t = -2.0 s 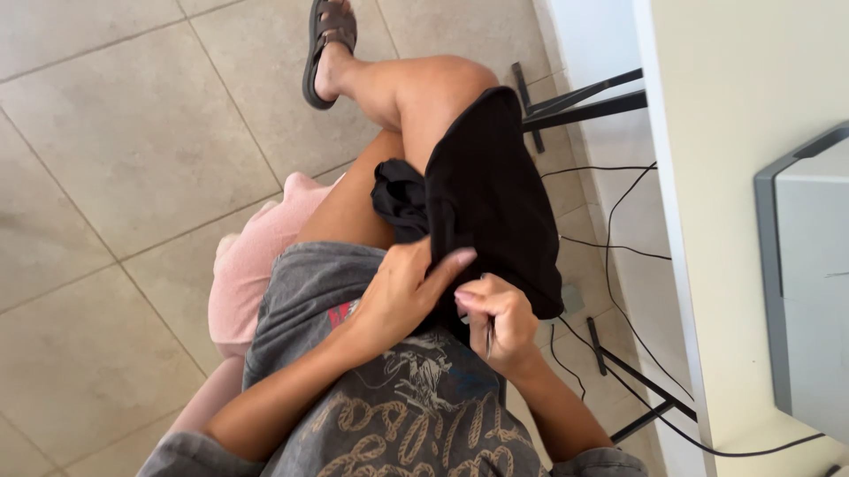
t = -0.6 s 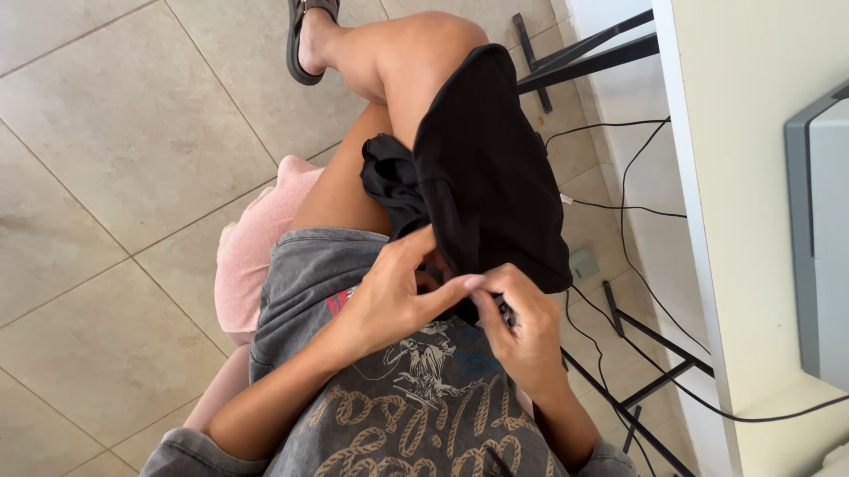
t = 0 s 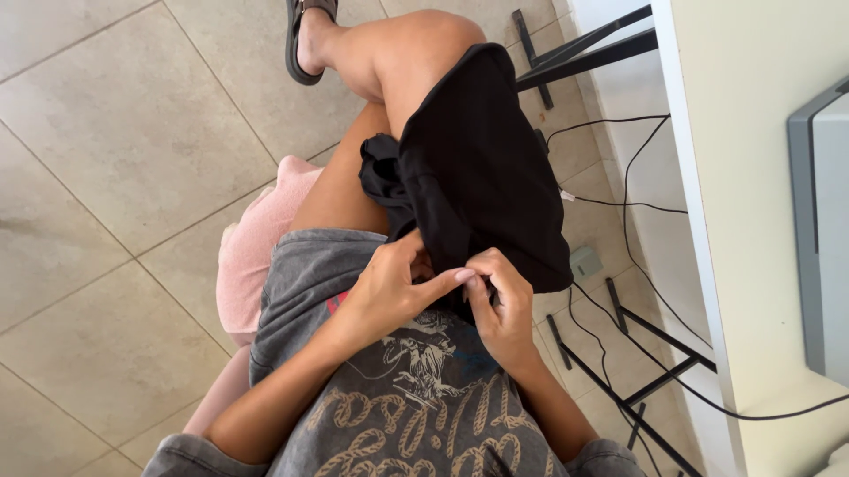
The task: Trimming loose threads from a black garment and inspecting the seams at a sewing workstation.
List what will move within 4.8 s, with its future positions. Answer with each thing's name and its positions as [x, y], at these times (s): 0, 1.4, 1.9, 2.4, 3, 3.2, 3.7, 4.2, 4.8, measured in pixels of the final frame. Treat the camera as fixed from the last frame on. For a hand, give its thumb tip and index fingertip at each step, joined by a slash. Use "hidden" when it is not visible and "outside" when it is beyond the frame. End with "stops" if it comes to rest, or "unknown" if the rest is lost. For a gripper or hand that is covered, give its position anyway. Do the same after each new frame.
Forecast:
black garment: [475, 179] [466, 190] [483, 266] [449, 224] [445, 225] [447, 224] [443, 218] [445, 227] [436, 221]
small metal scissors with striped ribbon: [492, 294] hidden hidden [578, 351] [596, 332] [595, 323] [587, 314] [580, 305] [537, 266]
left hand: [451, 273]/[444, 254] [413, 238]/[418, 211] [479, 286]/[492, 265] [509, 297]/[507, 278] [499, 305]/[493, 300] [496, 316]/[503, 304] [486, 297]/[503, 304] [496, 325]/[502, 315] [492, 315]/[495, 311]
right hand: [469, 268]/[456, 283] [475, 299]/[476, 297] [537, 355]/[550, 296] [515, 281]/[517, 276] [531, 282]/[518, 280] [537, 288]/[521, 305] [517, 277]/[503, 294] [518, 289]/[518, 296] [555, 263]/[511, 230]

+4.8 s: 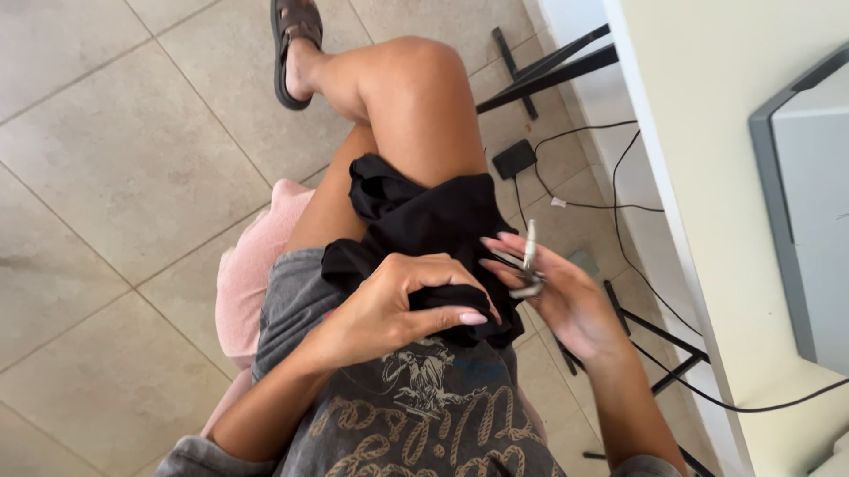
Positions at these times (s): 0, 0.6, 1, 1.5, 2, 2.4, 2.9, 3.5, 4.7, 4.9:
black garment: [427, 232] [444, 227] [445, 227] [444, 230] [446, 232] [433, 226] [445, 229] stops
small metal scissors with striped ribbon: [527, 269] [526, 349] [529, 344] [533, 355] [803, 100] outside [765, 43] stops
left hand: [486, 318]/[489, 314] [478, 321]/[490, 325] [478, 325]/[493, 330] [482, 339]/[485, 338] [464, 328]/[488, 318] [458, 316]/[480, 312] [491, 353]/[480, 300] [498, 327]/[499, 318] [481, 300]/[468, 290] [482, 299]/[470, 287]
right hand: [546, 265]/[503, 237] [537, 449]/[501, 390] [550, 434]/[496, 394] [547, 440]/[489, 398] [719, 101]/[821, 45] outside [537, 300]/[547, 314] [500, 331]/[524, 317] [546, 297]/[540, 312] [510, 288]/[512, 283]

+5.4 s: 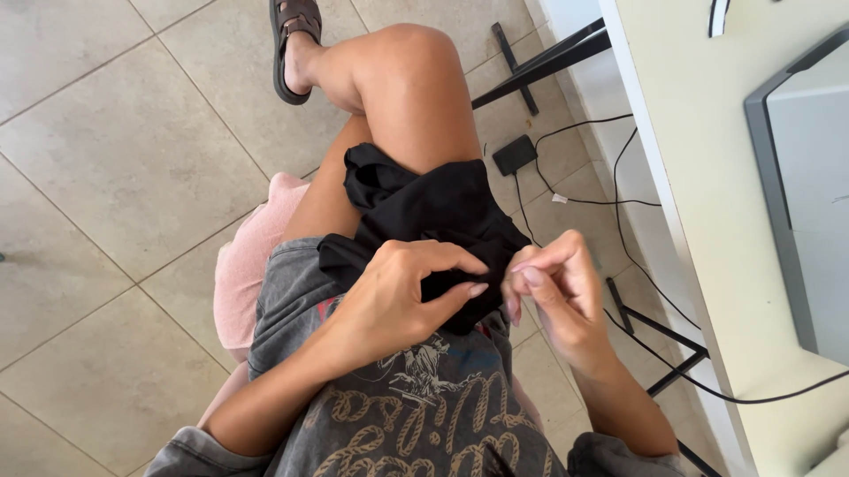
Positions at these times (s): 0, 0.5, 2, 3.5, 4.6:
black garment: [431, 219] [438, 226] [433, 219] [433, 239] [455, 278]
left hand: [486, 289]/[489, 275] [469, 314]/[472, 296] [514, 290]/[508, 274] [420, 260]/[397, 255] [520, 254]/[489, 236]
right hand: [530, 274]/[530, 278] [623, 294]/[659, 298] [617, 242]/[622, 241] [464, 164]/[470, 176] [574, 248]/[573, 250]

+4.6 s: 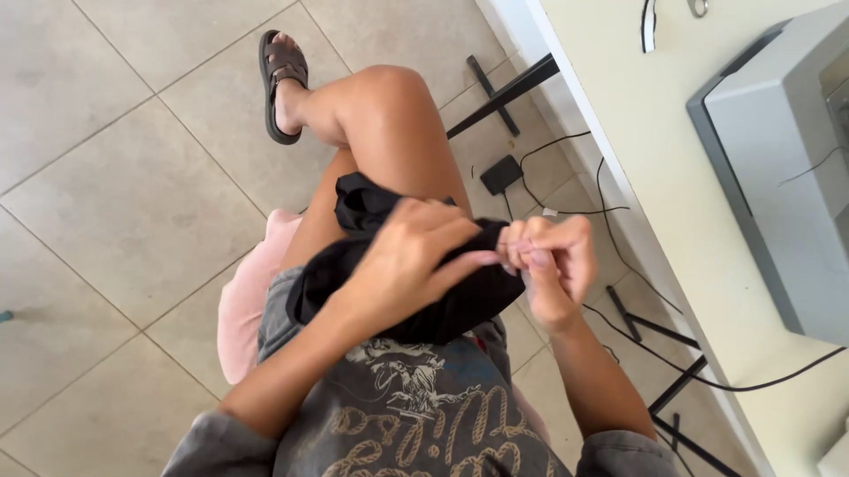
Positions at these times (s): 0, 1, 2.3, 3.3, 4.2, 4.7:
black garment: [431, 285] [447, 262] [450, 265] [425, 258] [494, 270] [539, 297]
left hand: [487, 256]/[459, 243] [405, 281]/[404, 278] [388, 275]/[408, 266] [409, 325]/[397, 285] [348, 313]/[363, 281] [411, 334]/[372, 305]
right hand: [536, 246]/[535, 248] [587, 223]/[584, 248] [584, 241]/[582, 276] [496, 267]/[497, 280] [794, 268]/[751, 257] outside

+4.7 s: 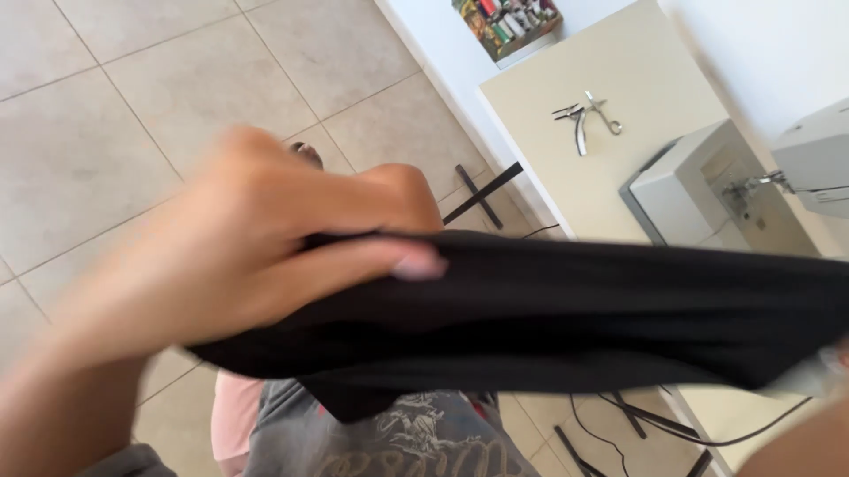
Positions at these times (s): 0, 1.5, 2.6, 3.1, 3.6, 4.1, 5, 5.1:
black garment: [517, 318] [398, 288] [396, 299] [395, 294] [391, 295] [391, 293] stops
left hand: [435, 250]/[410, 253] [479, 334]/[479, 326] [472, 349]/[468, 345] [469, 353]/[470, 355] [467, 347]/[461, 348] [467, 348]/[465, 350] [474, 340]/[471, 348] [472, 337]/[468, 343]
right hand: [787, 254]/[790, 267] [492, 329]/[493, 327] [493, 341]/[490, 345] [478, 338]/[474, 349] [484, 349]/[475, 356] [481, 340]/[474, 348] [497, 339]/[491, 352] [497, 337]/[489, 350]

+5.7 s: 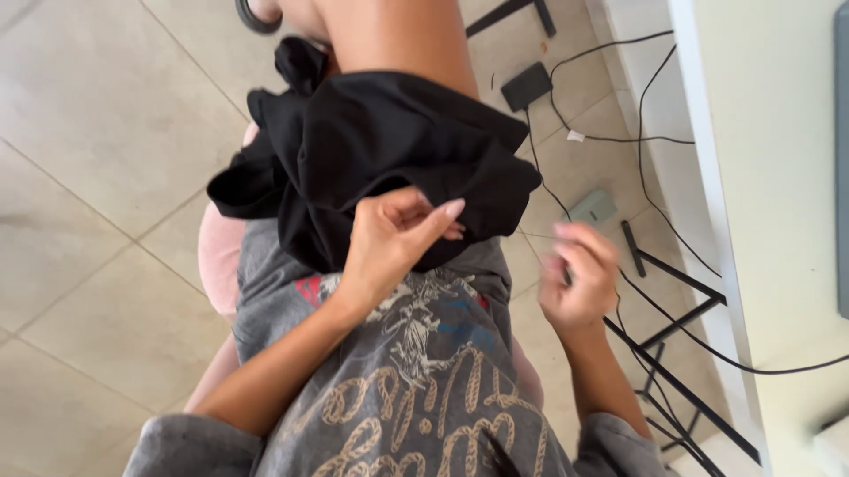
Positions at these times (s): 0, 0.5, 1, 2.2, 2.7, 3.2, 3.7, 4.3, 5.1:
black garment: [382, 159] [386, 159] [386, 153] [399, 192] [399, 195] [400, 199] [399, 195] [392, 195] [377, 181]
left hand: [456, 211]/[449, 222] [404, 227]/[389, 208] [445, 223]/[458, 213] [507, 277]/[525, 277] [498, 271]/[489, 307] [516, 282]/[503, 300] [505, 270]/[502, 278] [512, 259]/[478, 282] [478, 218]/[464, 238]
right hand: [545, 251]/[555, 245] [686, 256]/[643, 273] [521, 229]/[516, 218] [553, 316]/[551, 245] [548, 303]/[564, 291] [508, 297]/[532, 301] [520, 318]/[551, 292] [513, 316]/[524, 315] [580, 290]/[575, 293]

